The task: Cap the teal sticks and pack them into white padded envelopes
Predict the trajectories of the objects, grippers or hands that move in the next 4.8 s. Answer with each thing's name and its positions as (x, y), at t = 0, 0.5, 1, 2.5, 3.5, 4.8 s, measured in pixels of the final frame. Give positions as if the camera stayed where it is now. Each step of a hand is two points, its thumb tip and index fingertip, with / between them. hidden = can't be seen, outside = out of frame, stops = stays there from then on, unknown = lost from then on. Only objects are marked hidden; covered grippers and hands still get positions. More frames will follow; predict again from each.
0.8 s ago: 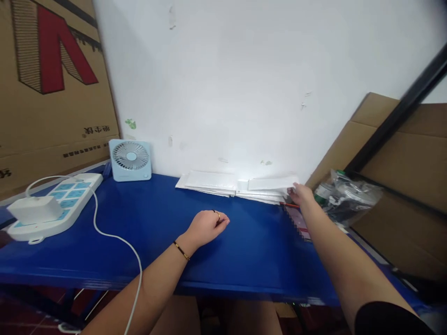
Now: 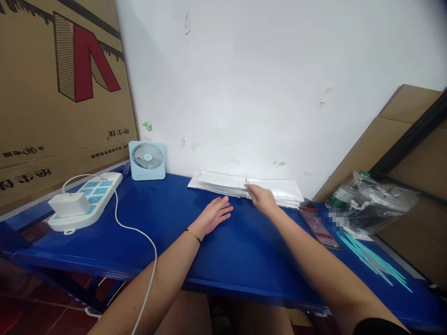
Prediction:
white padded envelope: (219, 182) (238, 205) (247, 201) (225, 152) (183, 208) (183, 208)
bunch of teal sticks: hidden hidden hidden (265, 227) (282, 226) (282, 226)
left hand: (227, 198)/(226, 197) (225, 185)/(212, 177) (240, 179)/(224, 170) (238, 164)/(223, 140) (242, 204)/(243, 208) (260, 222)/(254, 222)
right hand: (252, 192)/(245, 186) (262, 235)/(258, 209) (254, 231)/(256, 203) (250, 227)/(248, 212) (266, 211)/(266, 212) (269, 227)/(271, 223)

